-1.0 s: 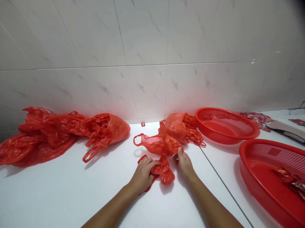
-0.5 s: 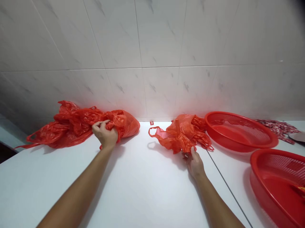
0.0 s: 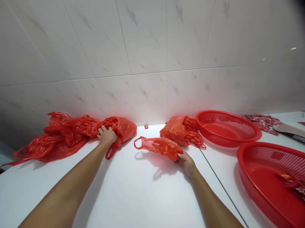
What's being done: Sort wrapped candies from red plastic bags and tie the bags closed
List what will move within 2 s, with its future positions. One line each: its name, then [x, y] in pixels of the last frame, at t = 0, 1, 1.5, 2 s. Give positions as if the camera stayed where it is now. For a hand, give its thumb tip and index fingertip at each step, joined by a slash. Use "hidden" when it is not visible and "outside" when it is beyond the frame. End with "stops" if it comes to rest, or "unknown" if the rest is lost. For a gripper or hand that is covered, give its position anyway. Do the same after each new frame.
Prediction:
small knotted red plastic bag: [110, 132] [114, 144] stops
flat red plastic bag with loop handle: [161, 147] [155, 159] [158, 163] [154, 158]
left hand: [118, 134]/[112, 129] [161, 164]/[158, 160] [158, 179]/[154, 162] [151, 165]/[156, 159]
right hand: [176, 153]/[175, 155] [161, 179]/[159, 180] [166, 166]/[166, 155] [168, 156]/[164, 153]

